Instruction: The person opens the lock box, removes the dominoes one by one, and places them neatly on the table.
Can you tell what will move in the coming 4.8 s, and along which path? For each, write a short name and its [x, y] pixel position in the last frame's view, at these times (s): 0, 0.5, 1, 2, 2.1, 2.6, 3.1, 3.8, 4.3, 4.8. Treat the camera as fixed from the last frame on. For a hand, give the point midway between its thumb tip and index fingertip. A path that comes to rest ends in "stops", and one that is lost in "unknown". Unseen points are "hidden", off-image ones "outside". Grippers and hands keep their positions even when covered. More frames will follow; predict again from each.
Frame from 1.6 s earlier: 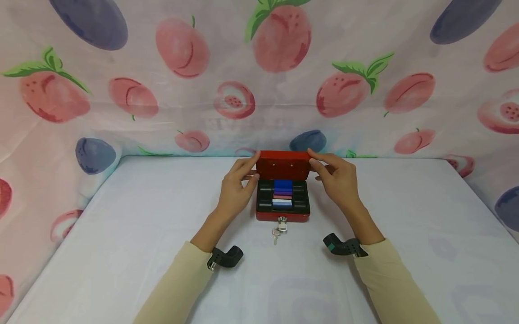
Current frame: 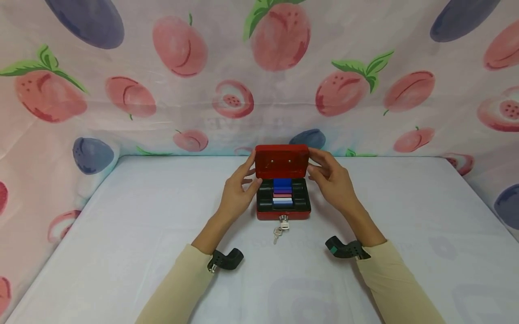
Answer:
left hand: [259, 166] [260, 168] [261, 169] [262, 177] [263, 180] [263, 188] stops
right hand: [310, 160] [309, 160] [310, 161] [311, 163] [311, 163] [311, 163] [314, 159] [299, 170] [290, 177] [288, 180]

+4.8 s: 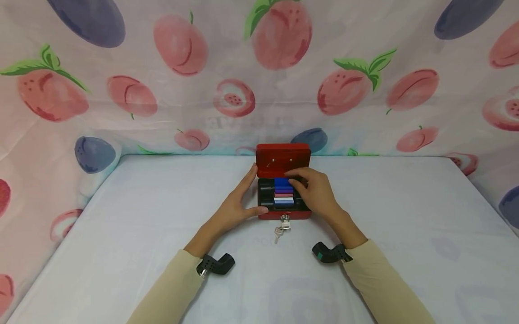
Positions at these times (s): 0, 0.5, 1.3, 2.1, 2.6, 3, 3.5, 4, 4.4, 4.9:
blue domino: [283, 182] [283, 183] [283, 183] [284, 182] [285, 178] [290, 173] [309, 163] [323, 159] [330, 160] [327, 176]
right hand: [289, 179] [289, 181] [289, 182] [289, 180] [291, 175] [297, 171] [313, 162] [327, 158] [335, 160] [332, 174]

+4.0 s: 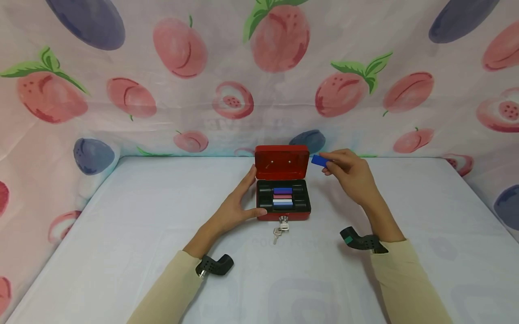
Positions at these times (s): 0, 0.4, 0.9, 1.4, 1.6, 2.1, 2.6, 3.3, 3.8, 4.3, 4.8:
blue domino: [320, 161] [328, 163] [325, 178] [323, 184] stops
right hand: [325, 160] [332, 161] [330, 176] [327, 181] [327, 181] [326, 183] [326, 185] [325, 185] [324, 175] [311, 175] [296, 181]

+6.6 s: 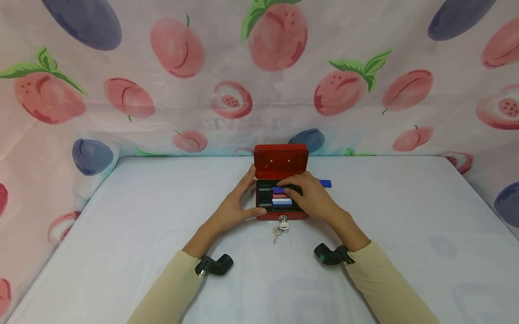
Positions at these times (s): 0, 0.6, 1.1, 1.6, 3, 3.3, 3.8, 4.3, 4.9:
blue domino: [281, 190] [281, 188] [280, 189] [280, 188] [298, 172] [309, 167] [323, 163] [332, 164] [343, 170]
right hand: [283, 190] [282, 188] [283, 188] [283, 187] [302, 169] [313, 165] [326, 161] [336, 162] [349, 167]

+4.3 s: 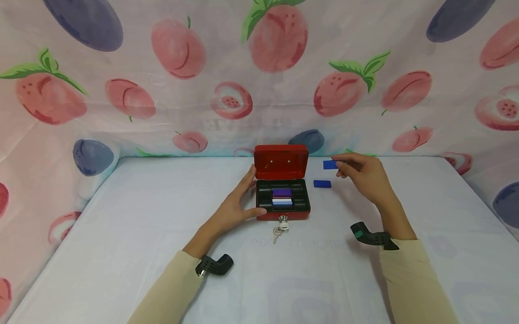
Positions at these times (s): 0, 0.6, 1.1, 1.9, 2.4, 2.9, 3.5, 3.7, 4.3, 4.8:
blue domino: [332, 165] [343, 170] [343, 183] stops
right hand: [336, 162] [349, 167] [347, 178] [343, 182] stops

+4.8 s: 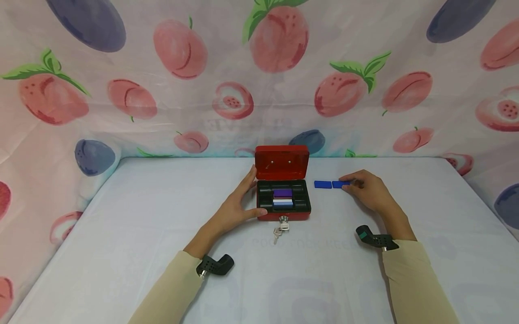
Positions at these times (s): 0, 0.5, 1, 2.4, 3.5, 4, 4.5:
right hand: [342, 185] [342, 185] [342, 185] [342, 184] [336, 171] [324, 176] [315, 178]

